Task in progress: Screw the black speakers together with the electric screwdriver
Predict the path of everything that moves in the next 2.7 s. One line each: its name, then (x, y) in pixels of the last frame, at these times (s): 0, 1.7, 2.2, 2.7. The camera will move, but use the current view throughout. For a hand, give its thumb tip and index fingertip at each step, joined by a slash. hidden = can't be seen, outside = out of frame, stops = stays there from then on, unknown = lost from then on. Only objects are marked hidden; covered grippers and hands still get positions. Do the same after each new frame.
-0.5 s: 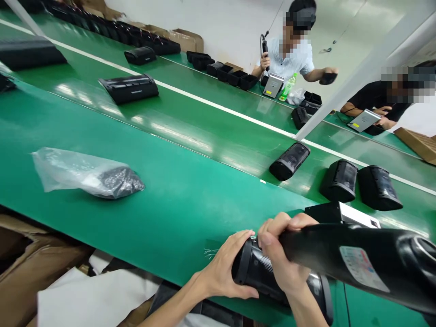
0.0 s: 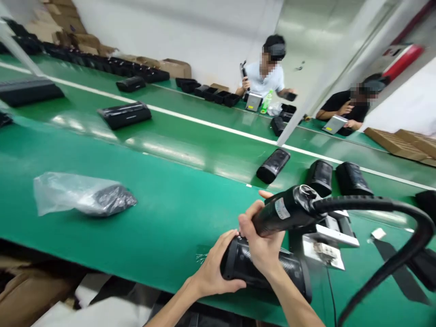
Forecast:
black speaker: (266, 269) (257, 259) (258, 260) (255, 256)
left hand: (245, 288)/(236, 232) (257, 283)/(282, 255) (257, 282)/(283, 257) (254, 276)/(280, 254)

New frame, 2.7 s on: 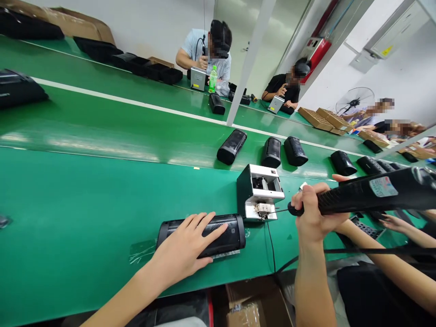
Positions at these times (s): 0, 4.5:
black electric screwdriver: (361, 193) (371, 229)
left hand: (204, 254)/(225, 226) (180, 252)/(180, 230)
right hand: (305, 182)/(332, 177) (327, 199)/(367, 193)

